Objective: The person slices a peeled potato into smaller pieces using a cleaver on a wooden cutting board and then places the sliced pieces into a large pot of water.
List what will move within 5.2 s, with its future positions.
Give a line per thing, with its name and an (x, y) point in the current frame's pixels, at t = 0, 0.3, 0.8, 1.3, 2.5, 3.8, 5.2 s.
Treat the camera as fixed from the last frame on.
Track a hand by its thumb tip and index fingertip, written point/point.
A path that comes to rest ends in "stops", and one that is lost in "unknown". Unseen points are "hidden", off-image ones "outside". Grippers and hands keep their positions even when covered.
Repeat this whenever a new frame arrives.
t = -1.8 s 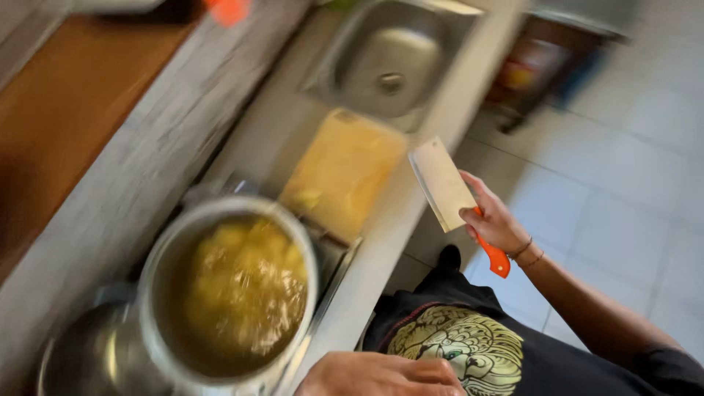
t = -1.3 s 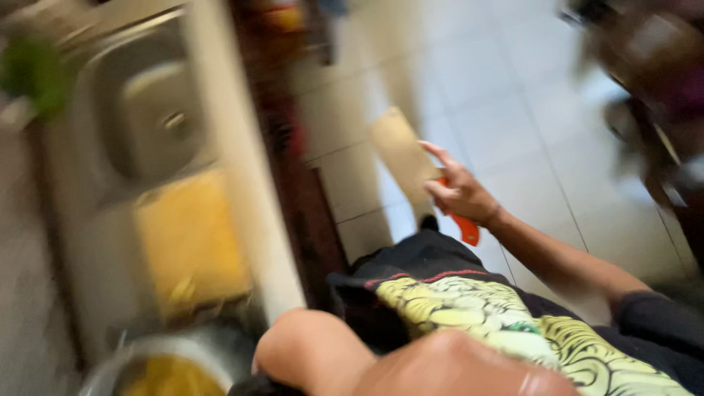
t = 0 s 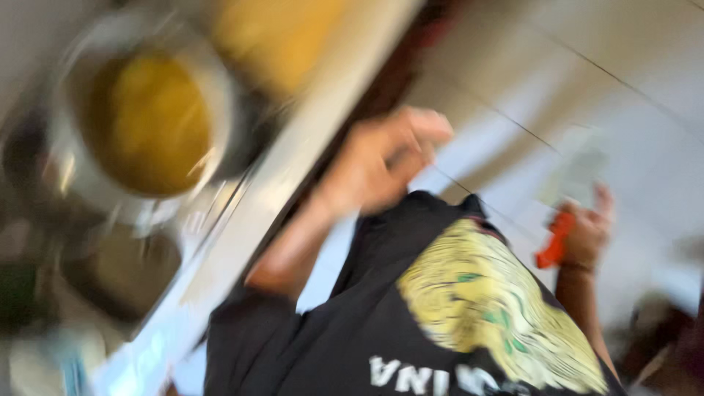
cleaver with orange handle: (572, 189) (571, 162) (530, 138) (474, 42) (433, 22) (424, 36) (374, 44)
peeled yellow potato: hidden hidden hidden (255, 45) (405, 27) (409, 42) (380, 40)
left hand: (418, 154)/(429, 132) (232, 61)/(221, 48) (286, 86)/(265, 60) (232, 24)/(246, 29) (408, 44)/(402, 25) (412, 60)/(404, 40) (382, 52)/(366, 40)
right hand: (567, 209)/(586, 191) (570, 178)/(591, 154) (532, 158)/(549, 132) (480, 67)/(491, 47) (457, 50)/(449, 23) (463, 70)/(447, 44) (396, 68)/(390, 62)

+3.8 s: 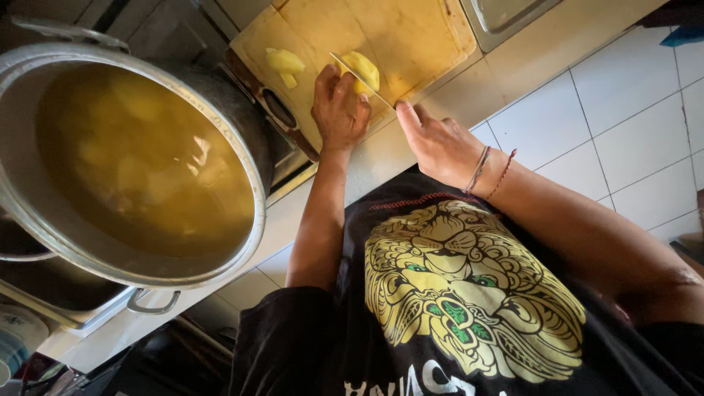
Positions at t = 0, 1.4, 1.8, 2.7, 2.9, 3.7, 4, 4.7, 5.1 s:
cleaver with orange handle: (376, 93) (312, 81) (322, 62) (337, 4) (332, 10) outside outside outside (433, 3)
peeled yellow potato: (359, 73) (321, 79) (321, 62) outside outside outside outside outside outside
left hand: (364, 95)/(352, 72) (324, 98)/(301, 75) (324, 73)/(302, 53) outside outside outside outside outside outside
right hand: (422, 143)/(405, 109) (343, 112)/(336, 94) (354, 112)/(337, 69) (338, 62)/(350, 13) (344, 72)/(356, 19) (410, 41)/(400, 8) (460, 31)/outside (434, 38)/(437, 36) (422, 58)/(425, 56)

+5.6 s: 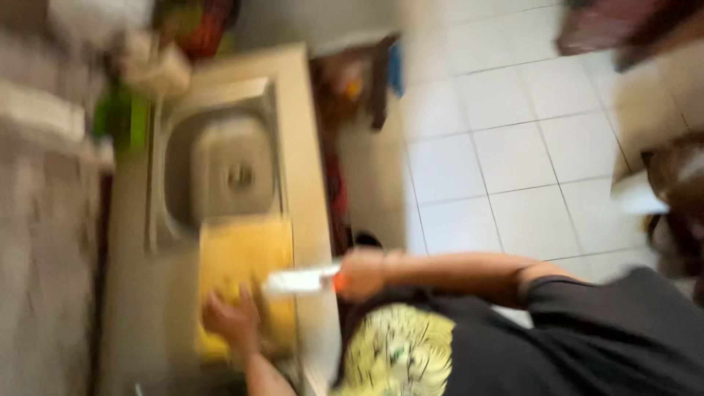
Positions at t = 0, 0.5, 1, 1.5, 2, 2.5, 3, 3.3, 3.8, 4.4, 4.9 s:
cleaver with orange handle: (308, 282) (343, 239) (319, 255) (296, 261) (297, 259) (305, 253) (303, 260) (320, 260) (314, 256) (310, 264) (307, 258)
peeled yellow potato: (229, 303) (262, 291) (290, 278) (287, 270) (288, 263) (288, 267) (291, 255) (297, 273) (273, 290) (277, 285) (282, 280)
left hand: (240, 288)/(217, 290) (279, 306)/(240, 305) (304, 291)/(277, 272) (301, 275)/(278, 269) (296, 271)/(281, 261) (296, 275)/(281, 267) (294, 273)/(286, 263) (295, 278)/(287, 269) (285, 295)/(260, 285) (288, 292)/(268, 293) (305, 282)/(269, 280)
right hand: (348, 292)/(337, 287) (361, 267)/(352, 263) (346, 262)/(329, 250) (328, 268)/(307, 258) (333, 268)/(313, 258) (332, 264)/(308, 246) (340, 272)/(317, 258) (341, 264)/(319, 241) (335, 262)/(312, 246) (334, 267)/(314, 254) (331, 263)/(311, 250)

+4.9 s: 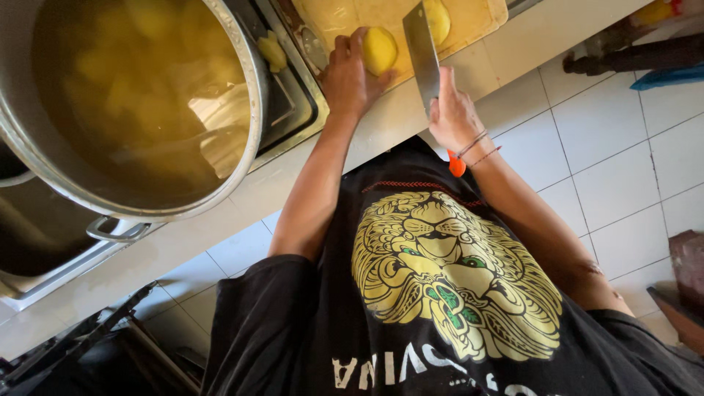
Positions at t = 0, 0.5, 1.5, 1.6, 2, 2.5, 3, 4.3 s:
cleaver with orange handle: (426, 68) (434, 71) (404, 58) (405, 57) (404, 56) (403, 57) (401, 66) (384, 75)
peeled yellow potato: (377, 51) (381, 52) (411, 35) (412, 27) (404, 18) (385, 18) (374, 24) (358, 39)
left hand: (388, 80)/(367, 30) (372, 71)/(392, 20) (384, 65)/(383, 37) (386, 66)/(384, 38) (386, 63)/(384, 33) (381, 61)/(380, 38) (382, 66)/(381, 43) (357, 76)/(349, 65)
right hand: (434, 103)/(441, 68) (445, 103)/(449, 69) (432, 110)/(422, 75) (433, 112)/(423, 76) (428, 112)/(425, 68) (426, 110)/(420, 76) (424, 120)/(419, 87) (413, 120)/(406, 86)

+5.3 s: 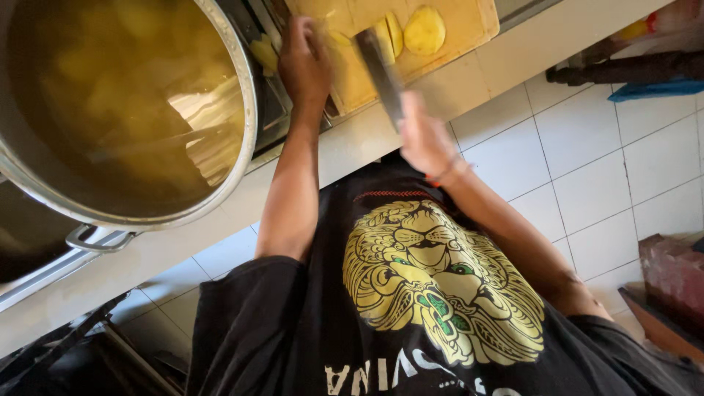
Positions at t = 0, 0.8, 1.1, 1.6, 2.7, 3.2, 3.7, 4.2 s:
cleaver with orange handle: (384, 84) (394, 76) (380, 75) (234, 61) (451, 58) (442, 43) (381, 70) (358, 58)
peeled yellow potato: (387, 37) (327, 78) (304, 105) outside hidden hidden hidden hidden
peeled potato with dark spot: hidden hidden hidden hidden outside (296, 36) (323, 65) (325, 65)
left hand: (322, 38)/(317, 27) (404, 65)/(360, 38) (399, 77)/(357, 44) (207, 25)/(141, 8) outside (305, 39)/(277, 6) (343, 67)/(310, 48) (325, 70)/(316, 58)
right hand: (406, 121)/(407, 93) (406, 97)/(399, 46) (394, 95)/(384, 72) (260, 91)/(225, 13) (456, 90)/(474, 24) (450, 76)/(451, 40) (405, 106)/(400, 70) (389, 97)/(380, 66)

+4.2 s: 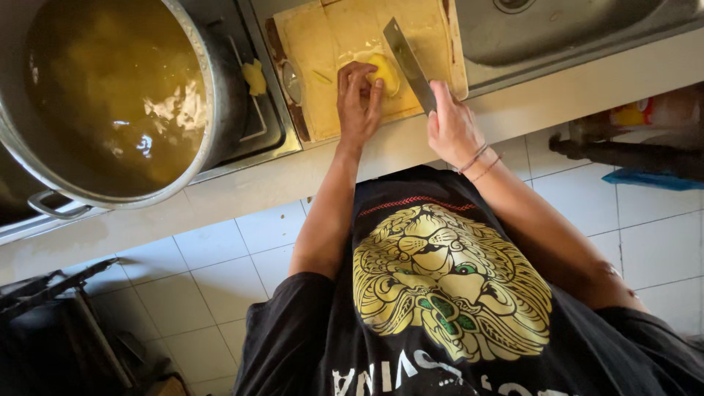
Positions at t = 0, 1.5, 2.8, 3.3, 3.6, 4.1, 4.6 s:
cleaver with orange handle: (414, 73) (395, 90) (415, 98) (438, 129) (430, 123) (413, 87) (395, 84)
peeled potato with dark spot: (381, 75) (388, 79) (396, 75) (359, 57) (353, 56) (339, 90) (358, 84)
left hand: (379, 79)/(374, 67) (385, 86)/(382, 75) (369, 43)/(357, 29) (403, 37)/(392, 8) (346, 82)/(329, 41) (334, 98)/(331, 83) (364, 103)/(348, 74)
right hand: (435, 113)/(432, 83) (424, 133)/(415, 104) (430, 127)/(415, 102) (457, 172)/(442, 142) (454, 160)/(448, 128) (425, 117)/(423, 105) (422, 117)/(414, 92)

